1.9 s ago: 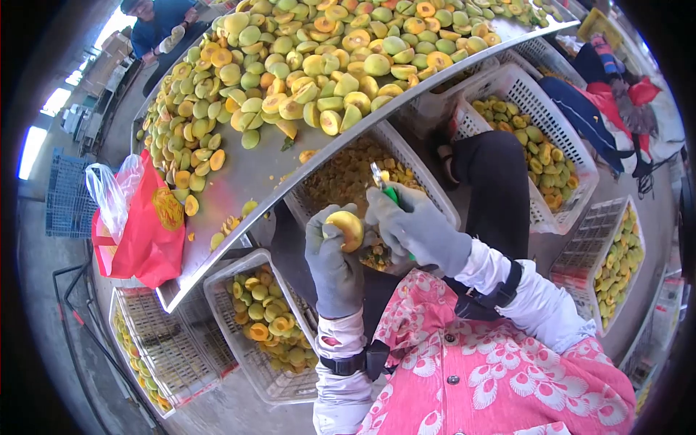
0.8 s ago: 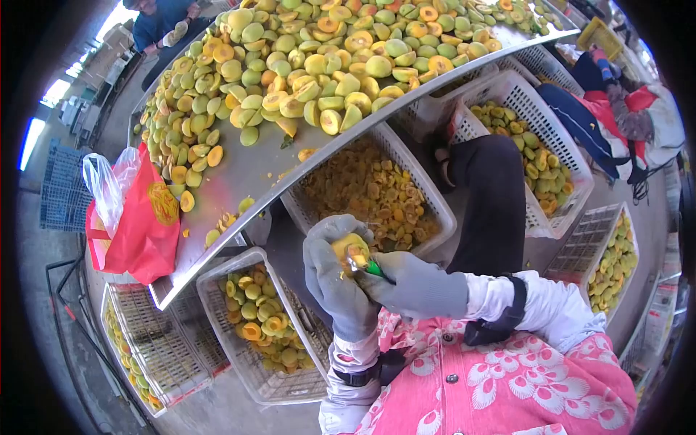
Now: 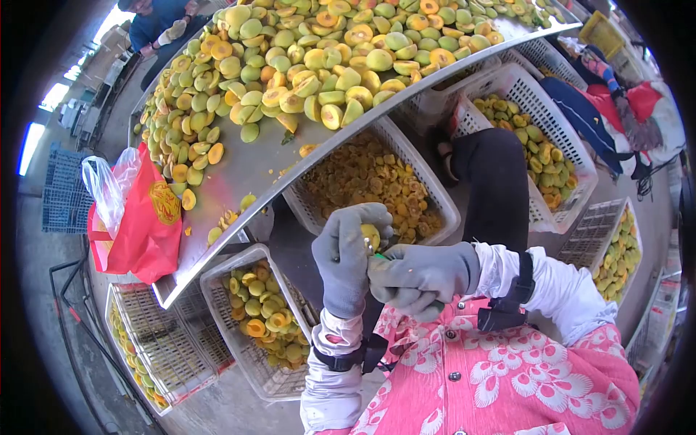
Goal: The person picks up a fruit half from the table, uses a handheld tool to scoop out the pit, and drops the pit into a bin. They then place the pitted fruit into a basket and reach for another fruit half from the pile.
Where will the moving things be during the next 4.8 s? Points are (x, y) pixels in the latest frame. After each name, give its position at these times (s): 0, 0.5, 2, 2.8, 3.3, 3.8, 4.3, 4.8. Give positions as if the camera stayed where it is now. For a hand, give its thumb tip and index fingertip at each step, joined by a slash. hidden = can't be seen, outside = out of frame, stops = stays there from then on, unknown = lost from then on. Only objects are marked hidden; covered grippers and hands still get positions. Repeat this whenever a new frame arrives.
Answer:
green-handled pitting tool: (378, 258) (385, 218) (398, 207) (393, 182) (388, 224) (385, 224) (395, 225) (394, 212)
yellow-green peach half: (369, 237) (337, 215) hidden hidden hidden hidden hidden hidden
orange-fleshed peach half: hidden hidden hidden (370, 191) (366, 207) (371, 201) (382, 198) (349, 211)
left hand: (348, 214)/(371, 211) (309, 212)/(321, 189) (256, 204)/(241, 189) (365, 192)/(362, 171) (333, 204)/(361, 183) (337, 195)/(366, 181) (361, 173)/(387, 180) (316, 197)/(349, 186)
right hand: (372, 274)/(390, 298) (373, 221)/(377, 240) (389, 212)/(395, 216) (379, 183)/(376, 197) (378, 237)/(388, 221) (385, 239)/(390, 225) (383, 234)/(391, 255) (380, 219)/(383, 241)

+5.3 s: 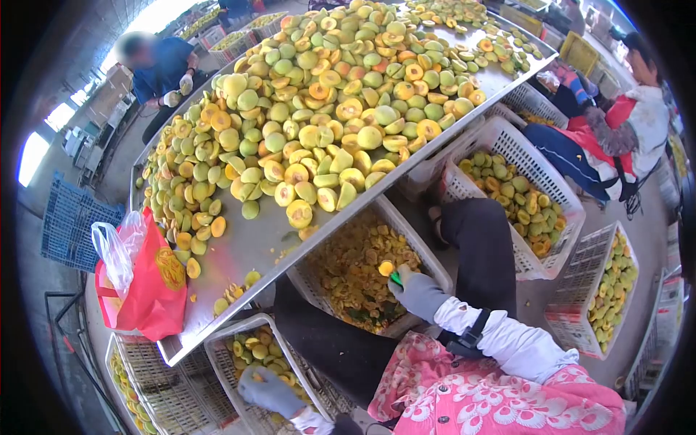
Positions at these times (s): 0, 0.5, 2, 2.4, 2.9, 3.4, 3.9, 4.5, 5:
green-handled pitting tool: (395, 278) (404, 278) (377, 308) (380, 289) (389, 282) (399, 287) (386, 276) (382, 293) (393, 307)
yellow peach half: (299, 213) (310, 214) (372, 293) (353, 293) (339, 312) hidden hidden hidden hidden
yellow peach half: (285, 194) (285, 194) (285, 194) (285, 194) (285, 194) (285, 194) (285, 221) (365, 281) (381, 291)
left hand: (257, 370)/(253, 371) (306, 210)/(294, 214) (352, 276)/(378, 270) (333, 285)/(350, 274) (328, 303)/(327, 291) (280, 223)/(263, 211) (282, 220)/(287, 218) (344, 271)/(365, 261) (360, 277)/(378, 268)
right hand: (393, 283)/(402, 278) (399, 287)/(407, 281) (379, 315)/(400, 336) (375, 300)/(387, 292) (386, 289)/(395, 281) (393, 294)/(402, 289) (380, 286)/(386, 283) (375, 300)/(383, 295) (386, 322)/(392, 331)

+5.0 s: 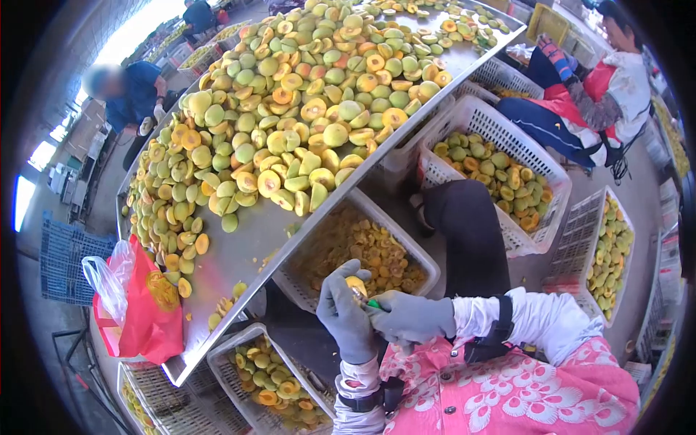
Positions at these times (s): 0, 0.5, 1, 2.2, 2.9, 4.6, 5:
green-handled pitting tool: (372, 303) (378, 310) (365, 290) (389, 283) hidden hidden hidden
yellow peach half: (355, 289) (368, 294) (340, 292) hidden hidden hidden hidden
left hand: (332, 277)/(352, 266) (344, 276)/(365, 270) (316, 287)/(331, 272) (232, 184)/(216, 179) (299, 136)/(295, 118) unknown
right hand: (366, 319)/(374, 327) (373, 323)/(393, 336) (357, 300)/(370, 295) (383, 288)/(394, 286) (377, 297)/(381, 292) unknown

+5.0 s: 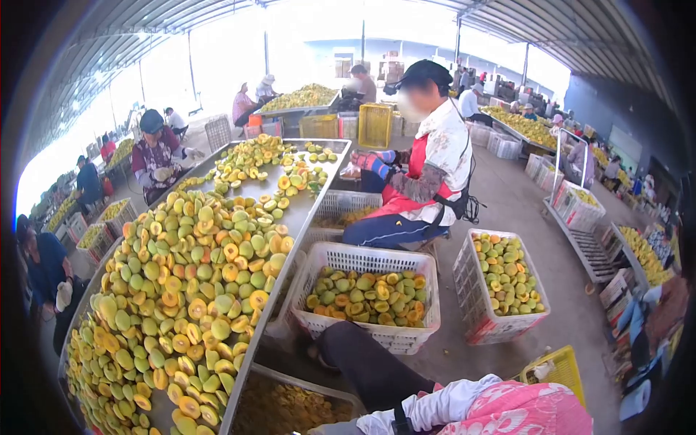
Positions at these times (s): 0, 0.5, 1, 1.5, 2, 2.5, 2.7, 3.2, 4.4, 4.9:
green-handled pitting tool: hidden outside outside outside outside outside outside (300, 434) (294, 432) outside
left hand: outside/(279, 433) outside/(261, 428) outside/(264, 429) outside/(273, 432) outside/(275, 430) outside/(295, 431) outside/(287, 432) outside outside outside/(254, 434)
right hand: outside outside outside outside outside outside outside outside/(305, 432) outside/(300, 432) outside

